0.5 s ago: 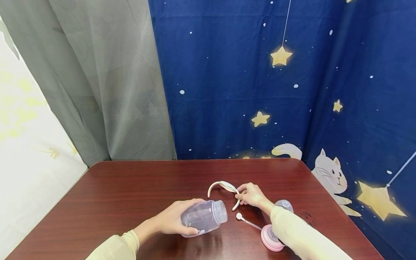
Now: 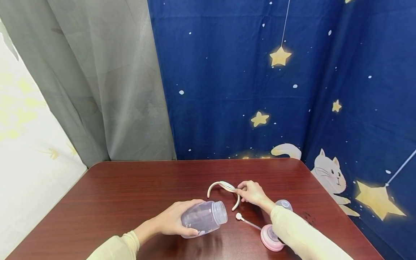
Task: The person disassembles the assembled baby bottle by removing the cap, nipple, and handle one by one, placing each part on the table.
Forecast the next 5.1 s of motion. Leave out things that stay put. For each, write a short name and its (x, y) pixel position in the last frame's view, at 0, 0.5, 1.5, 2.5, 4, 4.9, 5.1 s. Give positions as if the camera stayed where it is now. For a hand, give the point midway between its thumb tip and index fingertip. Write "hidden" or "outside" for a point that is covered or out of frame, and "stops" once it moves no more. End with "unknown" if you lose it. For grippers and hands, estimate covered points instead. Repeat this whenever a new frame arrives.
clear baby bottle body: (204, 217) (202, 215) (203, 216) (203, 218) (201, 202) (202, 201) (204, 205)
left hand: (198, 218) (196, 216) (197, 217) (197, 218) (193, 202) (195, 202) (197, 207)
right hand: (233, 191) (230, 179) (229, 171) (231, 171) (233, 178) stops

